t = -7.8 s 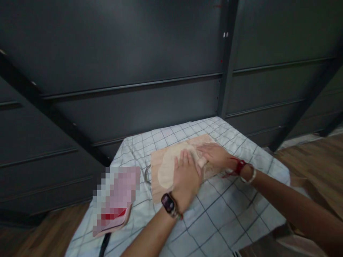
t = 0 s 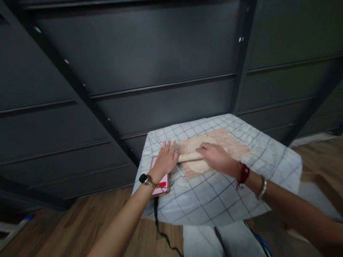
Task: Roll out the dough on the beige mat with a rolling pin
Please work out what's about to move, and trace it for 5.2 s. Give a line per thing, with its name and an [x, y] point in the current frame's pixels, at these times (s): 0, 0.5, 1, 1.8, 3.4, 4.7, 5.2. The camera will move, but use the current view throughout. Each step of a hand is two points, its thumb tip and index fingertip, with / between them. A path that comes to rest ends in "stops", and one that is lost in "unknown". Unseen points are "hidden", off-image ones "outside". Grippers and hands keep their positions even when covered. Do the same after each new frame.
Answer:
wooden rolling pin: [191, 156] [195, 153] [192, 152] [187, 150] [195, 151] [200, 149] [196, 140]
left hand: [177, 153]/[175, 143] [185, 152]/[183, 146] [182, 151]/[181, 147] [176, 148]/[170, 144] [188, 153]/[184, 146] [190, 152]/[187, 146] [185, 132]/[184, 135]
right hand: [206, 156]/[199, 156] [196, 146]/[194, 147] [190, 145]/[187, 140] unknown

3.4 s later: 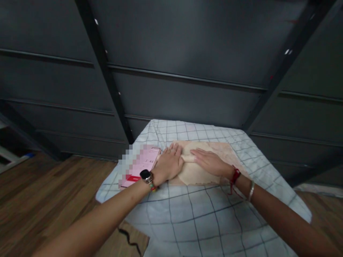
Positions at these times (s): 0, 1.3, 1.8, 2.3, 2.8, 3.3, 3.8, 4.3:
wooden rolling pin: [190, 158] [196, 158] [195, 146] [191, 151] [202, 162] [200, 158] [200, 154] [199, 151]
left hand: [181, 158]/[180, 148] [184, 157]/[183, 149] [187, 134]/[185, 136] [184, 143]/[182, 145] [191, 158]/[192, 151] [191, 146]/[193, 135] [191, 144]/[193, 136] [190, 137]/[191, 131]
right hand: [194, 159]/[189, 152] [200, 152]/[197, 145] [202, 135]/[202, 133] [193, 152]/[191, 147] [212, 165]/[207, 159] [208, 151]/[207, 145] [208, 148]/[205, 144] [205, 144]/[206, 139]

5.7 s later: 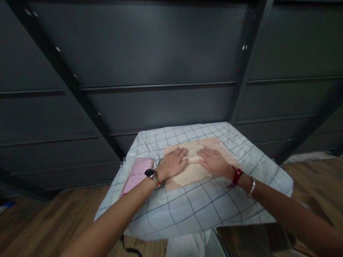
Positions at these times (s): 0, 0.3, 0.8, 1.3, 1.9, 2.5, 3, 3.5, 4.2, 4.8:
wooden rolling pin: [193, 160] [194, 157] [192, 147] [195, 153] [201, 154] [206, 150] [200, 155] [203, 146] [202, 150] [201, 143]
left hand: [188, 160]/[187, 151] [188, 154]/[184, 146] [186, 134]/[183, 136] [185, 147]/[186, 147] [196, 140]/[199, 138] [202, 134]/[202, 132] [194, 141]/[197, 138] [198, 131]/[199, 131] [195, 139]/[197, 138] [197, 130]/[198, 132]
right hand: [200, 167]/[198, 157] [198, 159]/[197, 151] [197, 139]/[196, 139] [198, 147]/[193, 146] [205, 158]/[202, 150] [215, 152]/[208, 152] [200, 162]/[199, 152] [208, 149]/[207, 142] [207, 160]/[206, 150] [209, 137]/[209, 138]

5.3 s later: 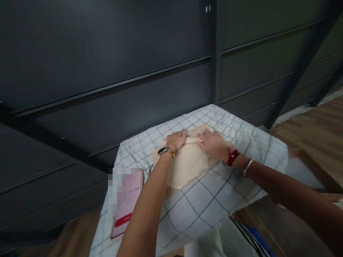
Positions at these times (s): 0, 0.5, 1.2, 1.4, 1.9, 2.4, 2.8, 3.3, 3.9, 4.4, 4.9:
wooden rolling pin: [192, 141] [190, 150] [180, 150] [182, 149] [182, 149] [171, 166] [171, 167] [169, 165] [163, 167] [166, 163] [173, 161]
left hand: [184, 134]/[185, 132] [188, 160]/[182, 144] [183, 177]/[184, 162] [183, 176]/[183, 162] [177, 180]/[177, 165] [152, 169]/[149, 159] [167, 178]/[158, 172] [166, 177]/[154, 169] [153, 179]/[149, 172] [161, 180]/[159, 171] [168, 179]/[160, 172]
right hand: [198, 142]/[199, 138] [198, 158]/[194, 147] [191, 158]/[188, 145] [192, 153]/[189, 144] [192, 151]/[190, 145] [183, 158]/[178, 154] [165, 156]/[161, 153] [159, 155]/[154, 152] [145, 157]/[142, 151] [154, 154]/[152, 150] [172, 151]/[168, 145]

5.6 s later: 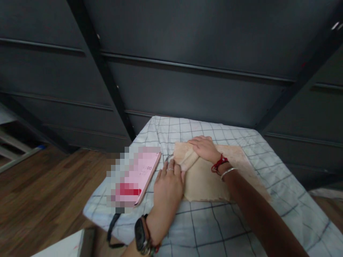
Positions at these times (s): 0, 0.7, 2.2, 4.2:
wooden rolling pin: [189, 161] [187, 160] [183, 155] [191, 144]
left hand: [181, 172]/[177, 167] [179, 169]/[176, 166] [172, 164]/[171, 168] [180, 131]/[178, 133]
right hand: [195, 144]/[189, 144] [190, 142]/[185, 142] [178, 136]/[176, 136] [197, 137]/[197, 135]

